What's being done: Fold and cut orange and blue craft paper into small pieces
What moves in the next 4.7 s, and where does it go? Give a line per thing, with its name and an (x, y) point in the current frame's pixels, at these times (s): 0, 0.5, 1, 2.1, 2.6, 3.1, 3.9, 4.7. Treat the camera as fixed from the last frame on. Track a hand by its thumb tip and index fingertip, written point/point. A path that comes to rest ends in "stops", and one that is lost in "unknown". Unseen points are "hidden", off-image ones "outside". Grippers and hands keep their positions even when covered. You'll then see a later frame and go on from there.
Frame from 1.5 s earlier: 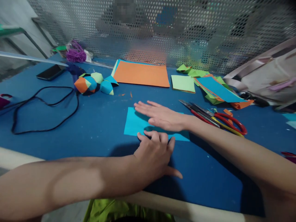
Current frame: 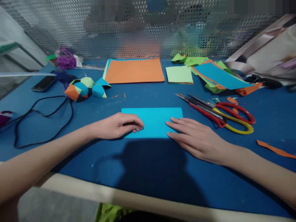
left hand: (138, 127)/(142, 131) (138, 120)/(141, 122) (152, 124)/(146, 128) (149, 125)/(157, 115) (148, 126)/(147, 111) (144, 131)/(141, 108) (153, 137)/(155, 108) (132, 114)/(135, 105)
right hand: (179, 139)/(166, 137) (179, 142)/(164, 137) (156, 121)/(165, 129) (154, 128)/(144, 110) (148, 129)/(152, 110) (156, 135)/(163, 109) (146, 136)/(146, 110) (173, 114)/(172, 112)

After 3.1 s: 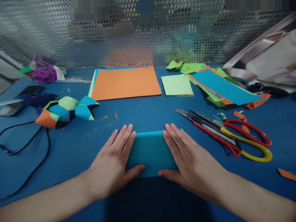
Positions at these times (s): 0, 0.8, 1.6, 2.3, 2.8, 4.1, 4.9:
folded blue paper sheet: (151, 153) (152, 156) (153, 155) (145, 127) (142, 122) (139, 124) (132, 116)
left hand: (143, 164)/(136, 133) (155, 176)/(154, 138) (126, 142)/(129, 128) (100, 102)/(112, 106) (125, 124)/(125, 124) (151, 160)/(141, 144) (151, 164)/(140, 142)
right hand: (158, 170)/(164, 133) (145, 178)/(143, 138) (176, 140)/(174, 135) (173, 121)/(174, 120) (166, 127)/(172, 124) (158, 137)/(167, 141) (162, 138)/(168, 141)

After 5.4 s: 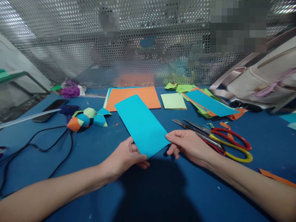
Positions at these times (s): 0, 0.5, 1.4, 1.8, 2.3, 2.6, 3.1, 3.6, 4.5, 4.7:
folded blue paper sheet: (142, 125) (152, 135) (153, 144) (150, 147) (148, 148) (148, 148) (149, 148) (147, 143) (148, 143) (148, 146)
left hand: (154, 157)/(146, 142) (156, 176)/(155, 151) (158, 187)/(159, 165) (156, 187)/(157, 175) (154, 188)/(151, 179) (136, 152)/(133, 156) (131, 139)/(133, 137) (151, 172)/(147, 160) (151, 186)/(143, 161) (151, 185)/(145, 159)
right hand: (162, 135)/(168, 143) (162, 143)/(160, 141) (163, 140)/(162, 131) (150, 154)/(141, 147) (150, 155)/(141, 148) (150, 156)/(140, 150) (150, 156)/(140, 151) (149, 157)/(140, 149) (148, 159)/(142, 143) (147, 164)/(146, 138)

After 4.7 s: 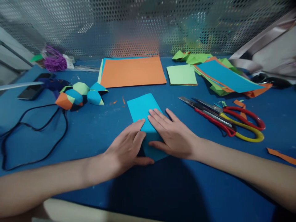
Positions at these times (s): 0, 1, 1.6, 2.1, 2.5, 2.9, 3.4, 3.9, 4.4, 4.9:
folded blue paper sheet: (149, 125) (150, 126) (151, 128) (151, 128) (150, 128) (153, 130) (152, 127) (151, 127) (153, 130) (152, 130)
left hand: (151, 161)/(145, 138) (153, 163)/(157, 143) (149, 148)/(141, 119) (150, 150)/(142, 116) (149, 152)/(143, 116) (149, 151)/(142, 116) (148, 150)/(141, 114) (148, 150)/(141, 114) (150, 152)/(142, 116) (149, 152)/(144, 113)
right hand: (148, 143)/(147, 117) (161, 167)/(154, 133) (162, 151)/(153, 133) (163, 150)/(153, 133) (157, 143)/(151, 122) (143, 119)/(144, 97) (177, 150)/(165, 130) (155, 145)/(146, 118) (141, 118)/(143, 98) (129, 119)/(131, 102)

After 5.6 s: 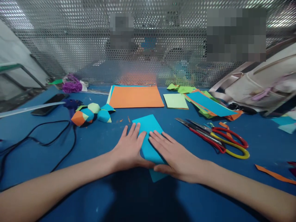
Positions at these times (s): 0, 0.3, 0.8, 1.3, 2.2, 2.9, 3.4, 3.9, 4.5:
folded blue paper sheet: (152, 145) (155, 144) (155, 143) (154, 141) (150, 148) (158, 152) (175, 161) (163, 160) (146, 160)
red and black utility knife: (203, 135) (203, 135) (203, 135) (203, 132) (204, 137) (227, 140) (240, 168) (240, 179) (226, 168)
left hand: (154, 167)/(145, 132) (154, 153)/(145, 135) (150, 153)/(149, 143) (163, 177)/(174, 174) (152, 146)/(152, 127) (160, 133)/(155, 134) (165, 148)/(168, 149) (176, 160)/(179, 160) (167, 153)/(172, 148)
right hand: (152, 173)/(147, 140) (180, 157)/(172, 137) (216, 142)/(209, 139) (208, 139)/(206, 137) (203, 140)/(200, 139) (223, 142)/(209, 132) (234, 168)/(219, 160) (236, 180)/(218, 169) (223, 167)/(207, 160)

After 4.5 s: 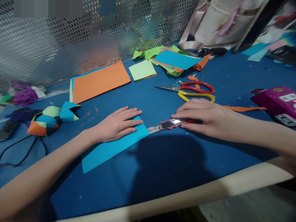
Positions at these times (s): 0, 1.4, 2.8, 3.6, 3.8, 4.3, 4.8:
red and black utility knife: (173, 124) (167, 126) (164, 133) (160, 134) (161, 134) (158, 136) (156, 138)
left hand: (135, 130)/(143, 123) (129, 133)/(139, 123) (128, 134)/(140, 123) (130, 147)/(140, 123) unknown
right hand: (181, 122)/(171, 121) (178, 127)/(166, 123) (175, 134)/(163, 129) (172, 136)/(160, 131) (171, 137)/(158, 132) (169, 140)/(156, 134) (168, 140)/(155, 136)

